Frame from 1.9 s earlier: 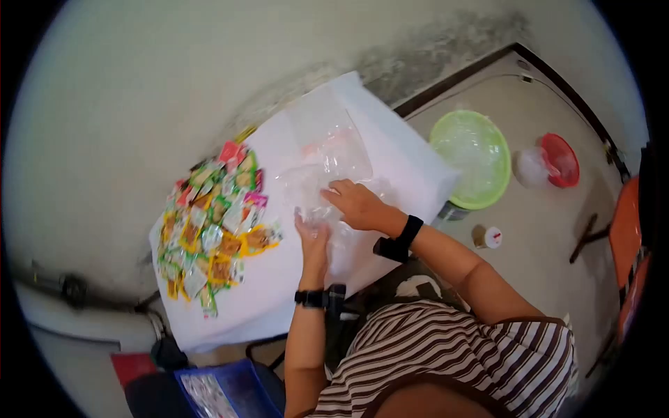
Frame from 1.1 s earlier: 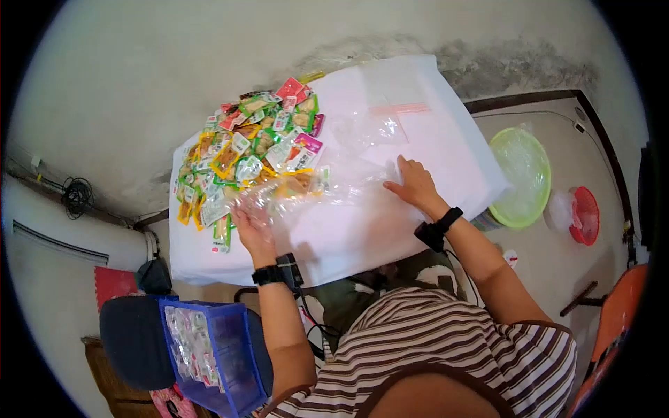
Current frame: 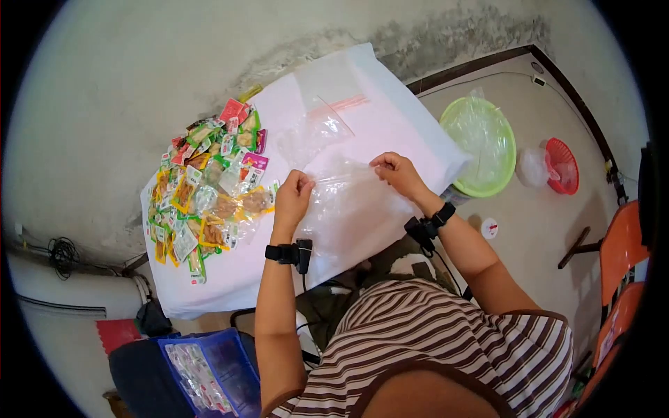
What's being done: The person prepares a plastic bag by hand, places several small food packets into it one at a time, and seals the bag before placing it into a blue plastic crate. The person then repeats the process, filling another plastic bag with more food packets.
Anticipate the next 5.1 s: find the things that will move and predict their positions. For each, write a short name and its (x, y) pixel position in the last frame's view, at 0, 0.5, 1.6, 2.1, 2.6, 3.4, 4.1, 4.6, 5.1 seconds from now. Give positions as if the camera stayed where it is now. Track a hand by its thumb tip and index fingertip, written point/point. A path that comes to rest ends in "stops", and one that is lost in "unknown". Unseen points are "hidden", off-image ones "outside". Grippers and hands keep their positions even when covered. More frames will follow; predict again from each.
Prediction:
clear zip bag: (345, 204) (355, 207) (359, 193) (351, 177) (348, 182) (349, 178) (355, 182) stops
clear zip bag: (316, 133) (316, 133) (316, 133) (316, 133) (316, 133) (316, 133) (314, 135) (296, 142) (338, 189)
left hand: (314, 182)/(307, 183) (331, 164)/(335, 174) (336, 218)/(330, 195) (323, 200)/(316, 179) (337, 199)/(330, 176) (328, 204)/(313, 183) (299, 176)/(294, 165) (288, 178)/(254, 158) (301, 220)/(307, 214)
right hand: (376, 170)/(371, 165) (369, 171)/(365, 167) (361, 145)/(373, 146) (388, 157)/(390, 149) (364, 171)/(356, 149) (383, 161)/(385, 137) (362, 145)/(358, 130) (323, 141)/(314, 131) (362, 167)/(354, 161)

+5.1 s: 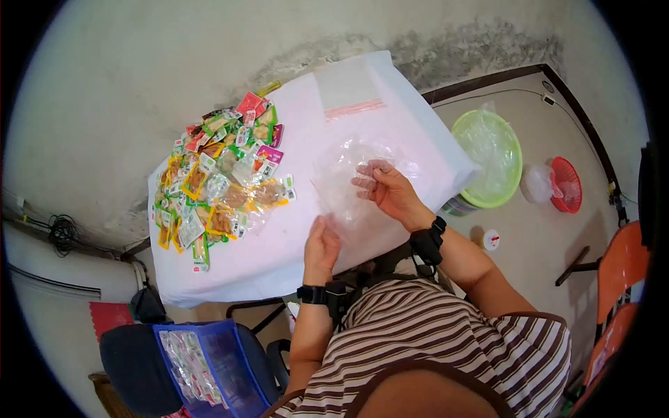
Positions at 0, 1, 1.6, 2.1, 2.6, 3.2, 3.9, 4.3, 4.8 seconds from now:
clear zip bag: (350, 188) (349, 204) (342, 203) (349, 194) (364, 201) (365, 174) (371, 175) (372, 176) (374, 182)
left hand: (312, 215)/(318, 210) (301, 184)/(317, 176) (290, 181)/(303, 176) (305, 172)/(305, 169) (335, 226)/(334, 214) (324, 171)/(313, 156) (359, 190)/(347, 167) (361, 188)/(349, 165) (346, 193)/(333, 175)
right hand: (378, 167)/(370, 161) (385, 191)/(370, 188) (382, 196)/(377, 170) (395, 172)/(390, 181) (392, 182)/(389, 188) (401, 146)/(406, 147) (370, 168)/(366, 146) (388, 182)/(384, 155) (406, 165)/(409, 145)

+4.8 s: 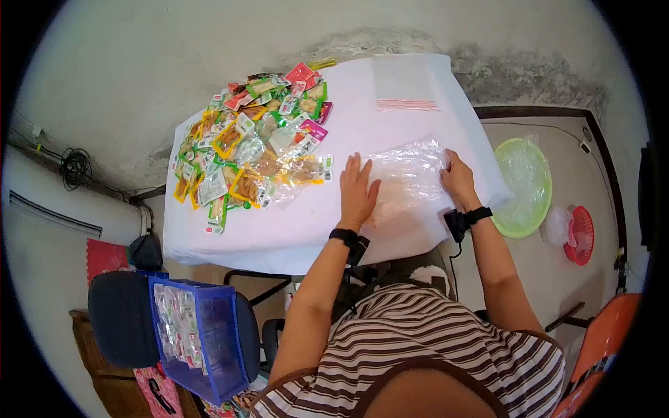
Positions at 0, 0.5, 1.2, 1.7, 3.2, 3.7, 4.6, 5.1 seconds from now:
clear zip bag: (277, 175) (280, 178) (331, 196) (376, 180) (426, 157) (417, 159) stops
clear zip bag: (406, 183) (413, 176) (416, 161) (416, 161) (424, 160) (416, 161) stops
clear zip bag: (406, 178) (413, 172) (417, 158) (417, 158) (424, 158) (416, 161) stops
left hand: (378, 181)/(370, 160) (287, 200)/(260, 199) (367, 255)/(371, 249) (353, 152)/(356, 155) (409, 181)/(403, 153) (410, 189)/(402, 156) (410, 206)/(409, 190) (401, 201)/(403, 197)
right hand: (441, 169)/(447, 150) (425, 163)/(429, 148) (372, 180)/(363, 170) (407, 195)/(400, 196) (458, 155)/(466, 143) (417, 148)/(424, 125) (423, 194)/(418, 186) (422, 198)/(417, 185)

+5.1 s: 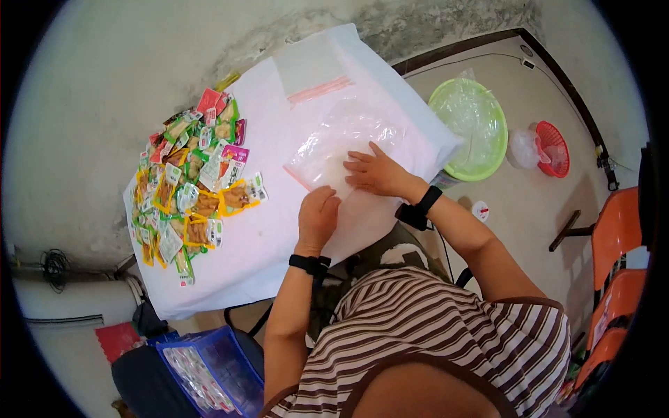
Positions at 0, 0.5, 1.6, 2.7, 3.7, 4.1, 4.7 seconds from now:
clear zip bag: (343, 149) (344, 150) (347, 151) (334, 148) (312, 58) stops
clear zip bag: (343, 152) (344, 152) (346, 154) (334, 151) (311, 61) stops
clear zip bag: (343, 150) (344, 151) (346, 153) (334, 150) (312, 60) stops
left hand: (335, 199)/(336, 196) (331, 173)/(320, 151) unknown

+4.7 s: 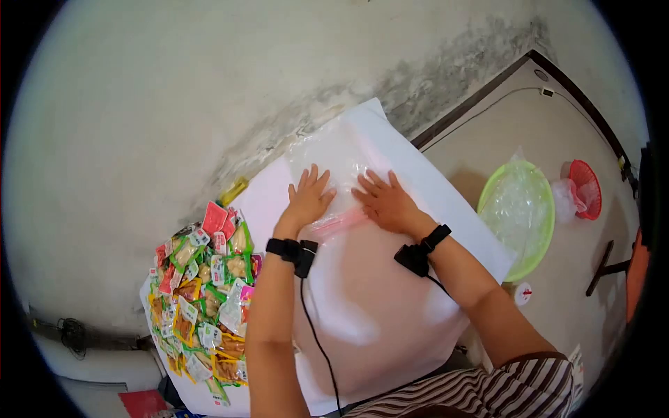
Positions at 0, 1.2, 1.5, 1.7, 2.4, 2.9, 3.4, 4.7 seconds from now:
clear zip bag: (334, 180) (332, 179) (332, 179) (332, 179) (331, 182) (333, 235) (336, 335) (354, 318)
left hand: (330, 190)/(321, 167) (329, 273)/(323, 244) (316, 368)/(311, 353) (308, 370)/(304, 361) (305, 369)/(299, 362) (322, 358)/(306, 345) (328, 366)/(323, 364) (285, 373)/(279, 369)
right hand: (368, 207)/(356, 187) (365, 210)/(356, 191) (365, 207)/(362, 204) (363, 204)/(362, 204) (359, 200)/(359, 200) (349, 299)/(357, 293) (358, 349)/(365, 347) (386, 347)/(382, 350)

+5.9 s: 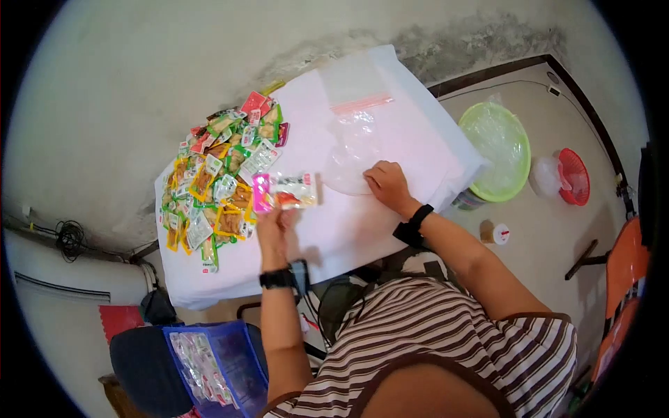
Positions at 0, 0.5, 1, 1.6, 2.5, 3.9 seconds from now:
clear zip bag: (353, 155) (352, 156) (347, 164) (345, 168) (336, 159) (351, 149)
pink-topped snack packet: (285, 192) (330, 210) (342, 201) (352, 189) (352, 166) (364, 136)
left hand: (275, 200)/(278, 196) (331, 222)/(336, 218) (353, 209)/(360, 202) (331, 202)/(319, 191) (327, 205)/(324, 197) (360, 175)/(362, 155)
right hand: (368, 175)/(368, 174) (358, 182)/(356, 179) (353, 194)/(350, 193) (358, 221)/(357, 207) (373, 180)/(375, 175) (376, 187)/(379, 185)

